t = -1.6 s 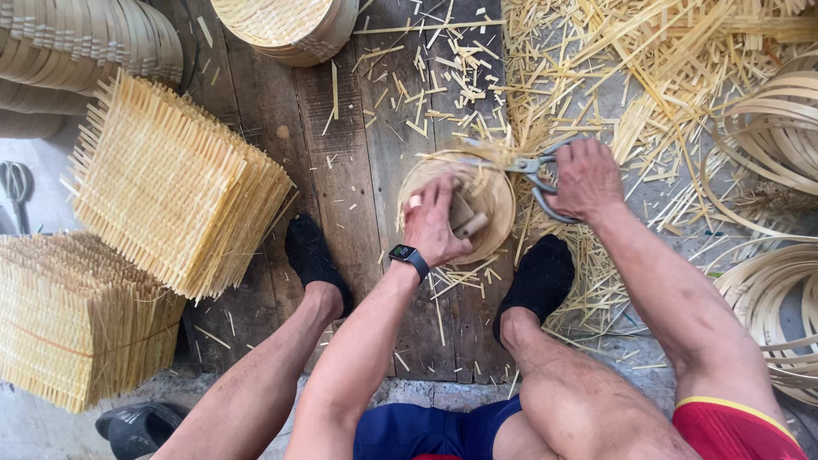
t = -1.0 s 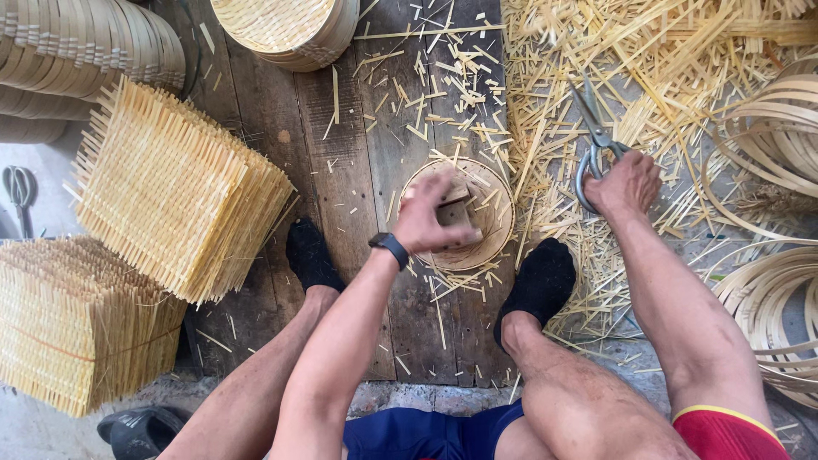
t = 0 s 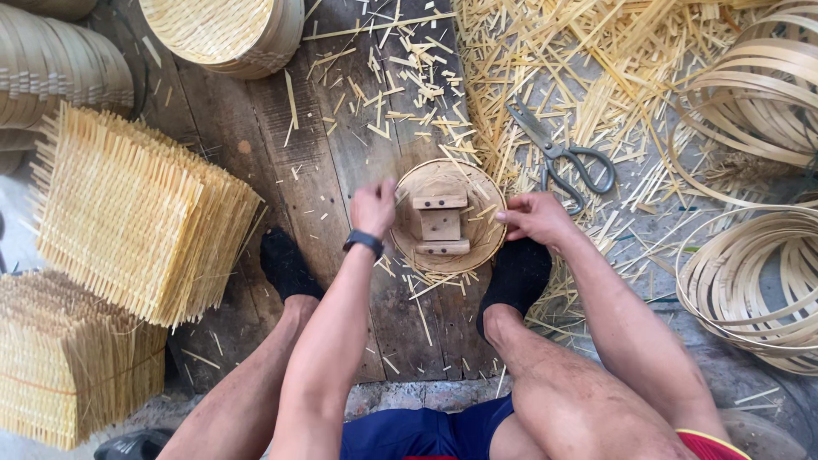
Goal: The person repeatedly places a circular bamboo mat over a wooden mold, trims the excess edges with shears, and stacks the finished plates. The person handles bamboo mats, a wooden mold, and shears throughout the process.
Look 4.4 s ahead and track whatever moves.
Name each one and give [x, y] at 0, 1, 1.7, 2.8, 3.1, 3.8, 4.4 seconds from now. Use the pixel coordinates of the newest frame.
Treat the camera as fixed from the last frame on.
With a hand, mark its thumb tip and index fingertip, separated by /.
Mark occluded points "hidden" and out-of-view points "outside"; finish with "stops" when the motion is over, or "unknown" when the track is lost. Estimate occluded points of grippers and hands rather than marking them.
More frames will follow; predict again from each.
round wooden mold with handle: [446, 217] [443, 206] [429, 201] [482, 192] [458, 206] [498, 206] hidden
round woven bamboo plate: [446, 218] [441, 210] [418, 216] [339, 209] [345, 213] [404, 210] [441, 220]
left hand: [394, 183]/[389, 192] [412, 238]/[417, 238] [392, 241]/[391, 224] [272, 183]/[303, 194] [277, 181]/[299, 181] [355, 155]/[367, 152] [394, 166]/[377, 148]
right hand: [498, 214]/[507, 206] [487, 224]/[494, 234] [455, 252]/[506, 169] [511, 217]/[490, 188] [487, 199]/[477, 198] [512, 221]/[512, 203] [511, 199]/[502, 195]

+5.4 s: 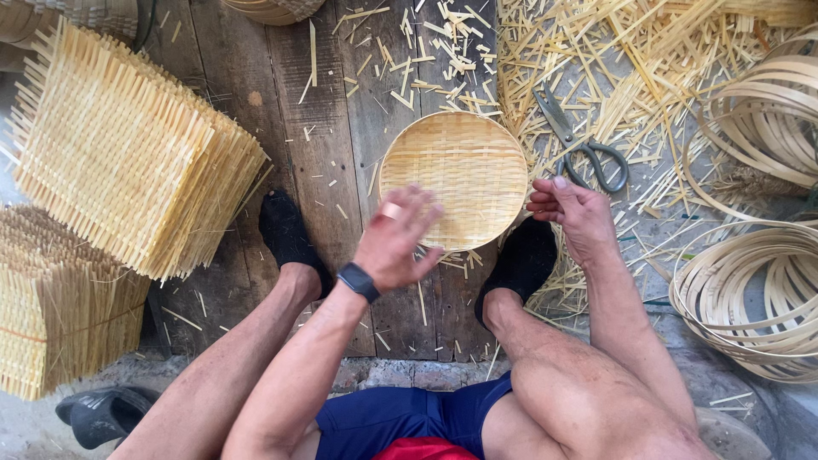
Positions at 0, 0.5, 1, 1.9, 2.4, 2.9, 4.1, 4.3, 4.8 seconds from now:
round woven bamboo plate: [454, 180] outside outside outside stops
woven bamboo mat: [109, 147] [109, 147] [109, 147] [104, 155] [76, 126] [447, 184] [443, 161] stops
thin bamboo hoop: hidden hidden hidden hidden hidden hidden outside outside [603, 413]
left hand: [431, 242]/[435, 208] [315, 69]/[343, 54] outside [187, 210]/[135, 184] [124, 171]/[133, 161] [424, 245]/[425, 219] [350, 158]/[307, 143] [378, 152]/[340, 122] [454, 271]/[503, 251]
right hand: [557, 178]/[537, 183] [532, 228]/[526, 224] [533, 218]/[523, 216] [507, 225]/[510, 224] [529, 214]/[521, 215] [496, 192]/[501, 179] outside outside [552, 295]/[583, 282]

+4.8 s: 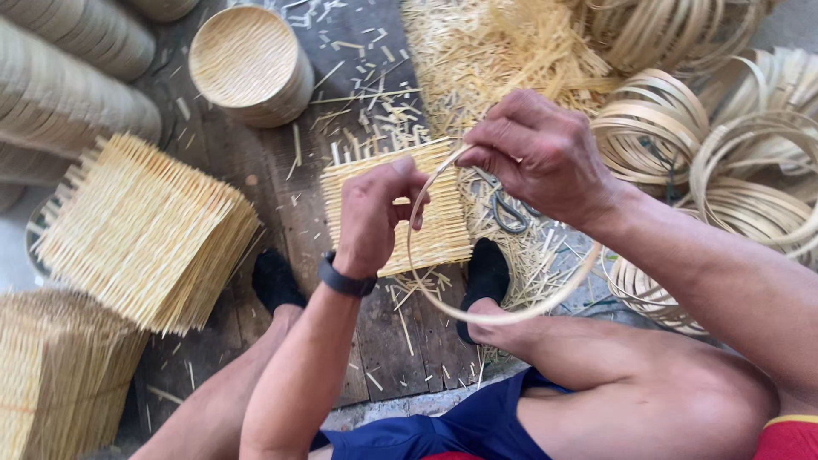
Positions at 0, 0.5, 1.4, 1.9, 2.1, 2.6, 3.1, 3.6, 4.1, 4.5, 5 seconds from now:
woven bamboo mat: [399, 207] [399, 207] [399, 207] [399, 207] [399, 207] [399, 207] [399, 207] [399, 207] [400, 191] stops
thin bamboo hoop: [504, 230] [381, 156] [389, 211] [381, 192] [391, 204] [393, 204] [397, 206] [398, 206] [404, 200] stops
left hand: [408, 152]/[436, 170] [275, 169]/[316, 187] [308, 173]/[307, 204] [316, 194]/[319, 194] [339, 211]/[334, 207] [345, 212]/[339, 207] [347, 216]/[341, 211] [348, 216]/[342, 211] [387, 157]/[381, 143] [385, 153]/[383, 149] [383, 154]/[384, 151]
right hand: [457, 157]/[463, 135] [488, 104]/[459, 138] [461, 146]/[474, 184] [439, 182]/[444, 172] [440, 193]/[444, 187] [447, 196]/[448, 188] [446, 195]/[451, 189] [448, 197]/[453, 192] [399, 243]/[372, 205] [391, 231]/[376, 209] [378, 253]/[374, 209]

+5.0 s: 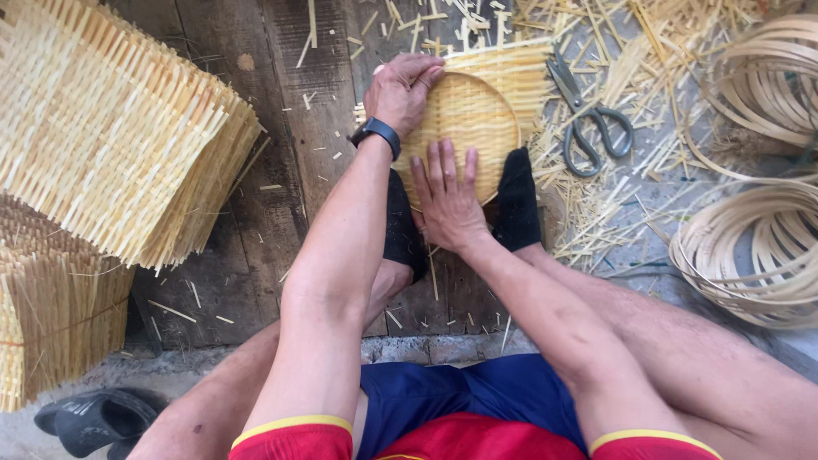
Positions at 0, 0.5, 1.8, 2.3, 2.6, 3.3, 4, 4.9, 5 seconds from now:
large metal shears: [583, 110] [583, 110] [583, 110] [583, 110] [583, 110] [582, 114] [600, 158] [565, 145] [583, 135]
round wooden mold with handle: hidden hidden hidden hidden hidden [441, 146] [459, 129] [453, 136] [465, 119]
woven bamboo mat: [456, 132] [451, 134] [440, 153] [437, 153] [447, 149] [436, 146] [450, 132] [449, 141] [457, 129]
thin bamboo hoop: [455, 141] [452, 140] [443, 150] [440, 152] [448, 153] [439, 147] [455, 131] [452, 138] [463, 123]
left hand: [442, 70]/[441, 62] [445, 66]/[441, 66] [380, 78]/[361, 68] [381, 112]/[380, 121] [441, 96]/[411, 57] [423, 211]/[425, 184] [482, 164]/[472, 122] [486, 146]/[440, 80] [489, 157]/[448, 81]
right hand: [415, 208]/[419, 153] [470, 104]/[473, 77] [396, 77]/[421, 81] [389, 89]/[427, 99] [530, 51]/[545, 47] [586, 167]/[608, 145] [564, 193]/[578, 190] [554, 169]/[584, 156] [561, 162]/[589, 147]

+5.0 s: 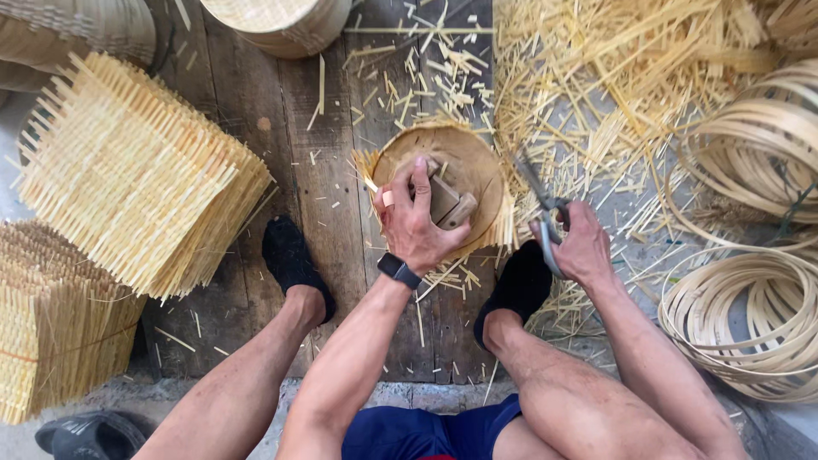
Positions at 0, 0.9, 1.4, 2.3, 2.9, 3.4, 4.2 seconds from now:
large metal shears: [550, 207] [522, 186] [514, 181] [509, 182] [528, 210] [526, 205] [521, 201]
round wooden mold with handle: [438, 192] [445, 209] [450, 210] [454, 219] stops
woven bamboo mat: [436, 198] [445, 210] [448, 214] [450, 221] stops
thin bamboo hoop: [438, 194] [445, 210] [450, 213] [452, 220] stops
left hand: [462, 223]/[420, 163] [464, 235]/[439, 171] [452, 249]/[458, 176] [454, 250]/[454, 180] [476, 235]/[443, 184] [482, 225]/[434, 184] [481, 233]/[439, 180]
right hand: [533, 229]/[561, 216] [535, 198]/[554, 193] [526, 200]/[546, 188] [531, 198]/[547, 193] [524, 229]/[557, 216] [548, 217]/[558, 215] [520, 223]/[553, 199]

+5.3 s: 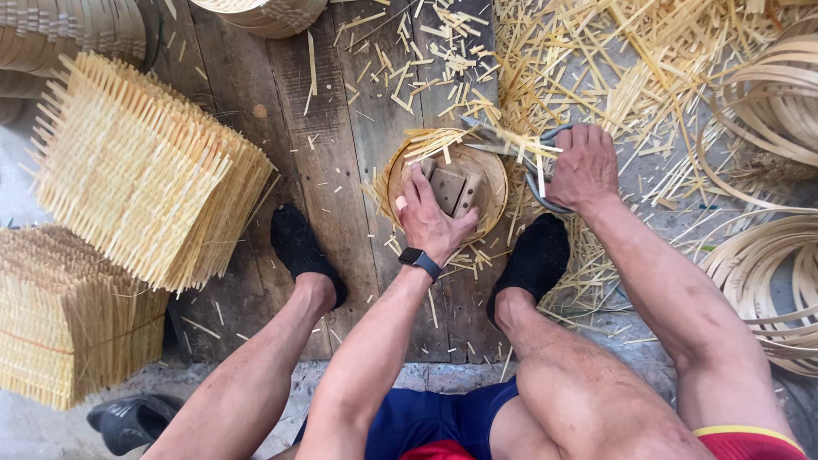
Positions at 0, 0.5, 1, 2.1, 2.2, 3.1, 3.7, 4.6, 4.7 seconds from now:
large metal shears: [524, 149] [518, 152] [512, 147] [536, 159] [519, 151] [598, 93] [621, 104] stops
round wooden mold with handle: [447, 189] [455, 195] [453, 196] [454, 195] [457, 196] [447, 192] [469, 205] [460, 208] [462, 208]
woven bamboo mat: [444, 189] [451, 193] [450, 195] [454, 195] [456, 196] [447, 192] [469, 205] [460, 208] [462, 208]
thin bamboo hoop: [447, 189] [455, 195] [452, 195] [454, 195] [456, 196] [447, 192] [469, 205] [460, 208] [462, 208]
left hand: [475, 212]/[415, 162] [469, 229]/[438, 158] [453, 237]/[454, 160] [447, 238]/[463, 160] [441, 236]/[470, 161] [473, 212]/[461, 151] [491, 147]/[473, 145] [419, 180]/[413, 174] [419, 182]/[412, 175]
right hand: [539, 170]/[568, 150] [543, 170]/[569, 156] [536, 163]/[558, 148] [558, 165]/[578, 152] [540, 167]/[569, 149] [573, 128]/[607, 134] [515, 185]/[518, 180] [512, 201]/[514, 200] [512, 200]/[515, 200]

